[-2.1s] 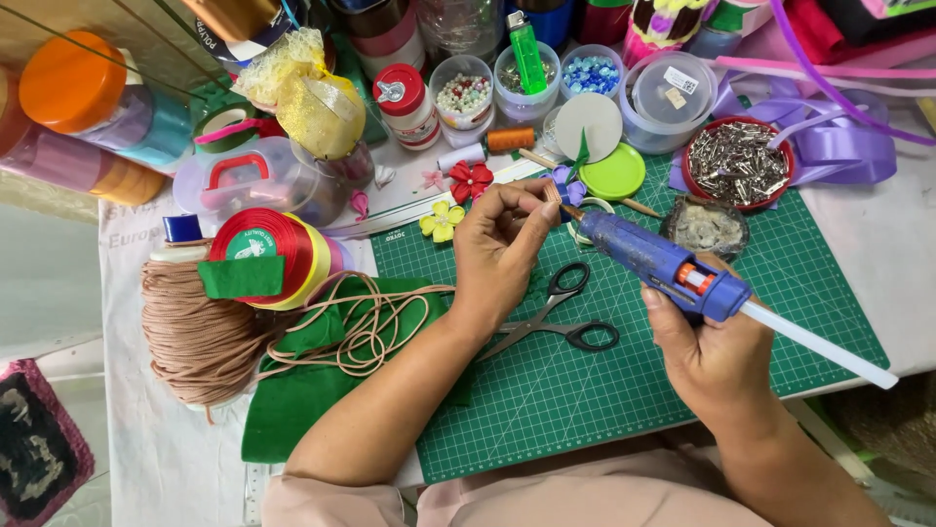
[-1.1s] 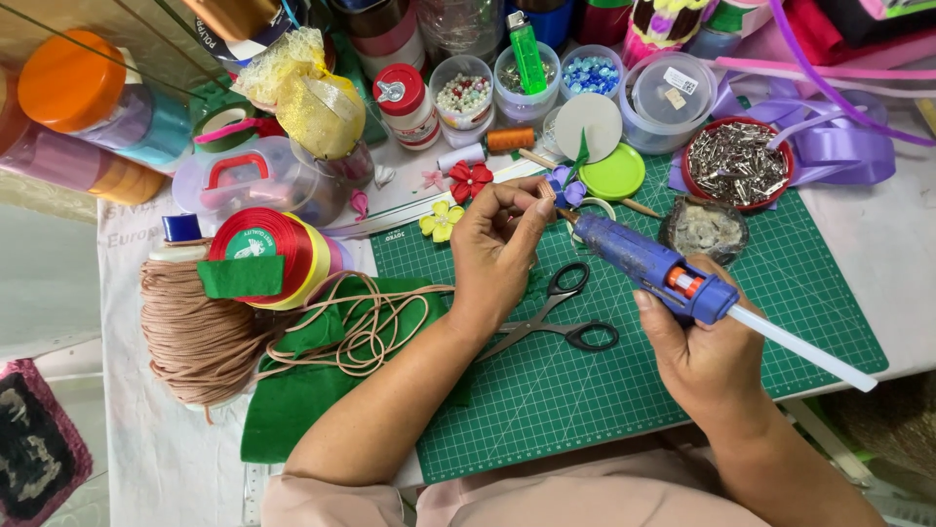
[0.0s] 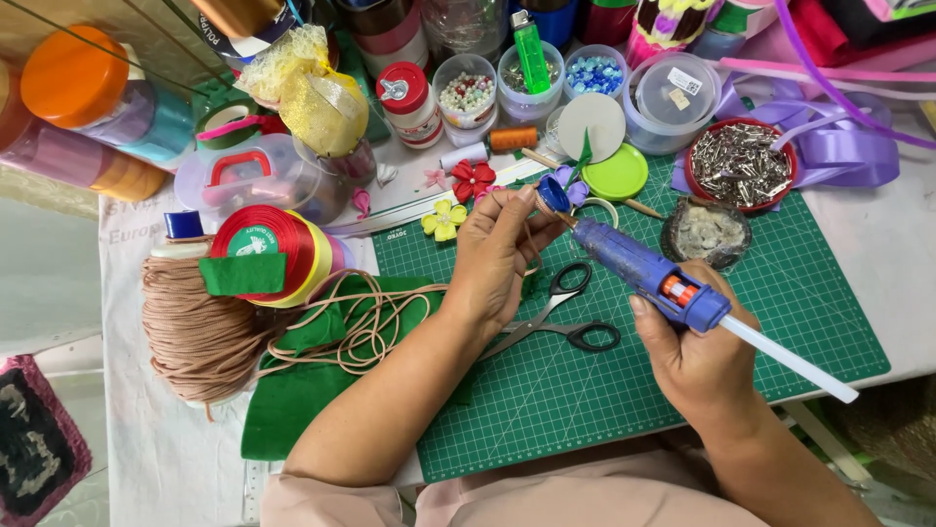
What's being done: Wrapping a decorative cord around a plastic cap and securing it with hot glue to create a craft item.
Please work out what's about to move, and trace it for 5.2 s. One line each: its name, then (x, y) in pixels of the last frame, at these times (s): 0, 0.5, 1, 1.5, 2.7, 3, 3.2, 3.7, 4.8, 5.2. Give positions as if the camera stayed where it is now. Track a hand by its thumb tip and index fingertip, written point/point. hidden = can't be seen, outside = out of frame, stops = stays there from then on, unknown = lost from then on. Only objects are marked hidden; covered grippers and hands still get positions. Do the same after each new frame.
blue hot glue gun: (648, 274) (652, 275) (669, 278) (682, 285) (697, 288) (696, 293) (696, 295) (698, 301) (694, 305) (784, 277)
blue plastic cap wrapped in cord: (548, 196) (547, 197) (549, 200) (548, 204) (537, 249) (535, 264) (535, 278) (537, 287) (539, 295) (531, 271)
tan decorative cord: (373, 324) (374, 323) (375, 323) (371, 322) (353, 323) (352, 323) (353, 323) (349, 324) (345, 323) (340, 323)
left hand: (533, 188)/(534, 203) (526, 185)/(532, 200) (526, 183)/(554, 198) (530, 185)/(551, 198) (527, 213)/(534, 226) (531, 230)/(537, 233) (535, 241)/(542, 243) (541, 251)/(544, 254) (547, 264)/(546, 267) (533, 236)/(536, 240)
right hand: (647, 289)/(656, 295) (652, 291)/(661, 297) (658, 307)/(663, 296) (665, 311)/(665, 297) (686, 319)/(674, 313) (688, 325)/(671, 324) (689, 330)/(670, 325) (690, 335)/(668, 330) (685, 336)/(666, 338) (770, 306)/(749, 298)

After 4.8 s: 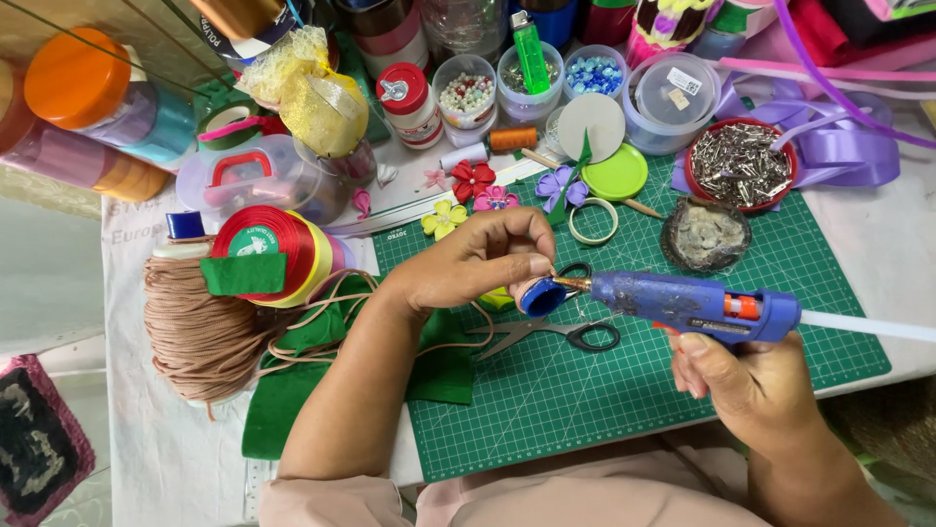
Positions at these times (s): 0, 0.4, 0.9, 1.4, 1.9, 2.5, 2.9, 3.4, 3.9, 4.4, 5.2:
blue hot glue gun: (693, 305) (784, 276) (778, 257) (799, 271) stops
blue plastic cap wrapped in cord: (538, 294) (531, 270) (531, 215) (524, 195) (517, 189) (551, 194) (558, 205) (548, 205) (524, 179) (507, 168) (527, 183)
left hand: (547, 263)/(546, 266) (532, 236)/(536, 240) (519, 189)/(519, 190) (503, 176)/(503, 168) (501, 183)/(489, 167) (530, 216)/(531, 218) (544, 222)/(524, 166) (548, 223)/(536, 173) (515, 197)/(500, 152) (504, 185)/(486, 148) (509, 187)/(511, 164)
right hand: (685, 335)/(666, 338) (770, 305)/(749, 297) (772, 285)/(785, 271) (904, 363)/(823, 381) (546, 205)/(536, 200) (572, 211)/(562, 208) (583, 221)/(573, 221) (572, 216)/(566, 222) (515, 260)/(558, 222) (542, 234)/(545, 223) (556, 222)/(551, 219)

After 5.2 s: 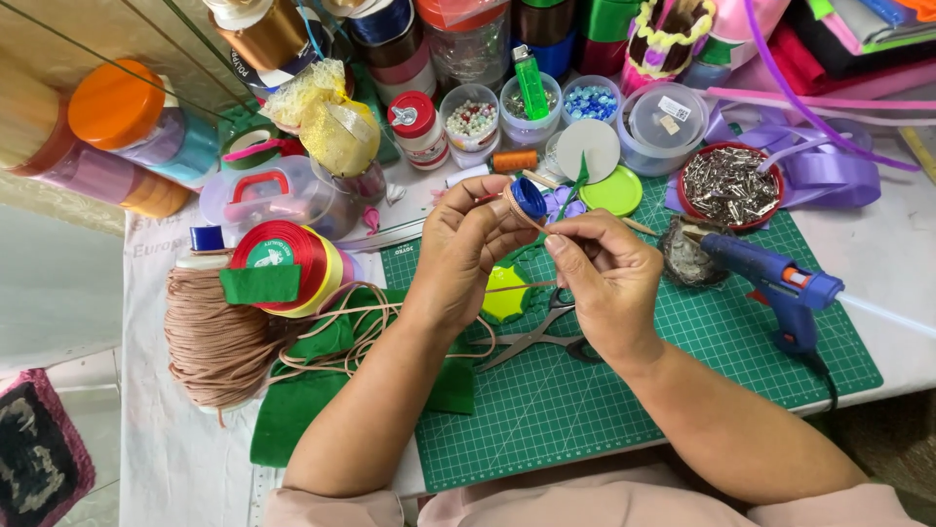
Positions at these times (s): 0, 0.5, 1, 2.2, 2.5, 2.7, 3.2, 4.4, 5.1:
blue plastic cap wrapped in cord: (525, 201) (531, 207) (530, 211) (528, 211) (529, 216) (530, 219) (536, 225) (542, 210) (463, 182)
left hand: (508, 203)/(510, 183) (508, 205)/(519, 194) (505, 207)/(522, 196) (503, 206)/(525, 196) (503, 210)/(527, 202) (503, 212)/(528, 206) (508, 217)/(535, 206) (543, 231)/(541, 207) (486, 201)/(453, 171)
right hand: (551, 236)/(547, 233) (554, 238)/(558, 236) (557, 236)/(558, 232) (562, 242)/(559, 239) (562, 242)/(561, 240) (557, 243)/(560, 243) (565, 242)/(563, 248) (577, 229)/(563, 233) (530, 252)/(533, 249)

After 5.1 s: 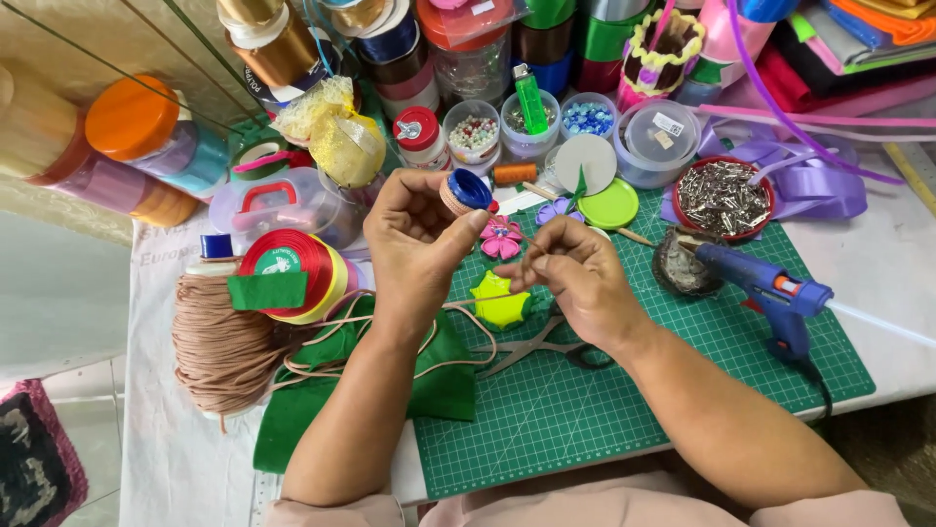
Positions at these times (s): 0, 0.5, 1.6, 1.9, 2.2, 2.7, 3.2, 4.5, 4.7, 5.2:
blue plastic cap wrapped in cord: (467, 192) (486, 198) (530, 222) (525, 220) (528, 221) (536, 228) (539, 235) (538, 258) (538, 259) (555, 272)
tan decorative cord: (348, 340) (346, 344) (371, 336) (370, 337) (370, 336) (373, 337) (377, 337) stops
left hand: (488, 211)/(457, 182) (504, 221)/(476, 191) (519, 230)/(531, 225) (511, 229)/(529, 222) (509, 230)/(534, 232) (512, 225)/(552, 241) (508, 226)/(560, 251) (505, 239)/(562, 275) (506, 239)/(561, 277) (522, 247)/(575, 293)
right hand: (531, 259)/(533, 257) (577, 257)/(577, 243) (564, 240)/(568, 237) (567, 240)/(572, 237) (573, 237)/(570, 237) (580, 234)/(567, 242) (595, 241)/(574, 247) (575, 261)/(587, 251) (570, 265)/(581, 241) (573, 298)/(555, 237)

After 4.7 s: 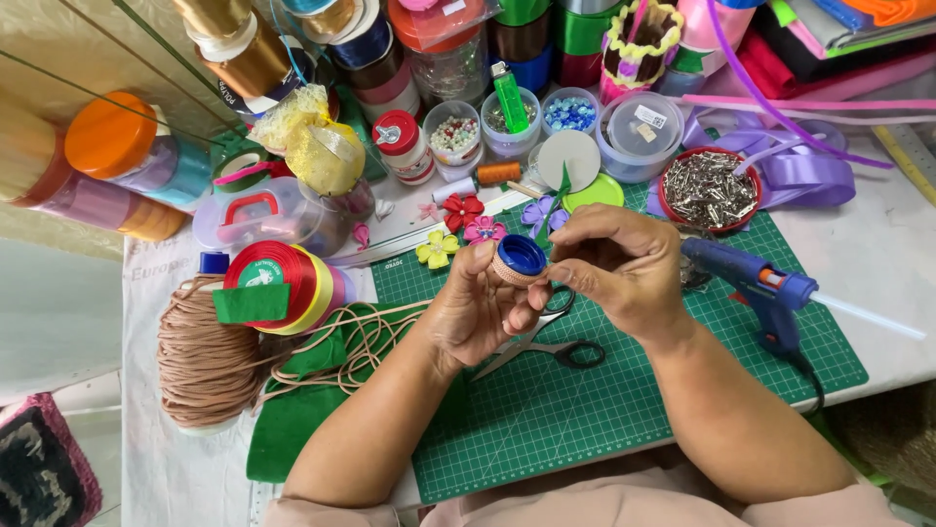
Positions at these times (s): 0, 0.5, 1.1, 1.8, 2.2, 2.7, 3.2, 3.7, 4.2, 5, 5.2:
blue plastic cap wrapped in cord: (519, 261) (535, 274) (553, 231) (536, 230) (530, 227) (501, 220) (504, 216) (497, 213) (501, 217) (509, 219) (510, 220)
left hand: (486, 242)/(543, 278) (502, 250)/(558, 294) (542, 268)/(501, 217) (533, 243)/(546, 235) (527, 240)/(528, 230) (517, 235)/(482, 206) (519, 233)/(482, 203) (511, 232)/(477, 200) (518, 236)/(482, 201) (498, 222)/(501, 204) (501, 227)/(502, 206)
right hand: (546, 268)/(556, 243) (549, 301)/(531, 239) (560, 248)/(546, 201) (549, 243)/(532, 218) (542, 237)/(524, 214) (527, 253)/(521, 215) (536, 245)/(541, 210) (548, 247)/(572, 214) (539, 243)/(528, 237) (547, 239)/(524, 240) (549, 238)/(523, 237)

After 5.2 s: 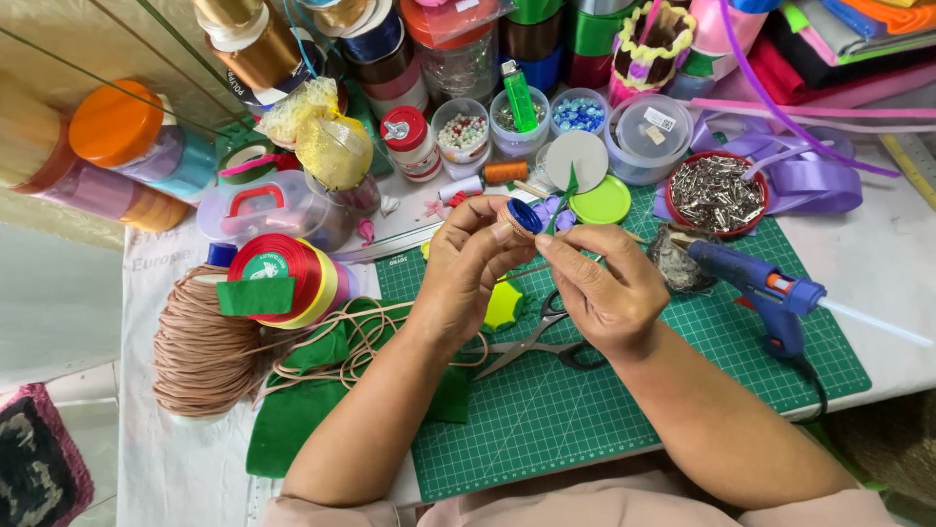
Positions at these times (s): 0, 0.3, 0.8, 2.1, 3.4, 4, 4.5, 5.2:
blue plastic cap wrapped in cord: (519, 218) (517, 220) (517, 220) (518, 214) (499, 206) (518, 207) (526, 216) (526, 210)
left hand: (510, 225)/(511, 204) (516, 225)/(516, 214) (505, 218)/(515, 214) (518, 225)/(507, 188) (488, 205)/(501, 200) (516, 225)/(510, 184) (508, 222)/(517, 191) (519, 224)/(509, 183)
right hand: (560, 237)/(534, 235) (559, 234)/(537, 238) (554, 239)/(532, 241) (555, 242)/(529, 237) (546, 268)/(553, 246) (538, 253)/(548, 233) (552, 242)/(557, 240) (523, 265)/(526, 268)

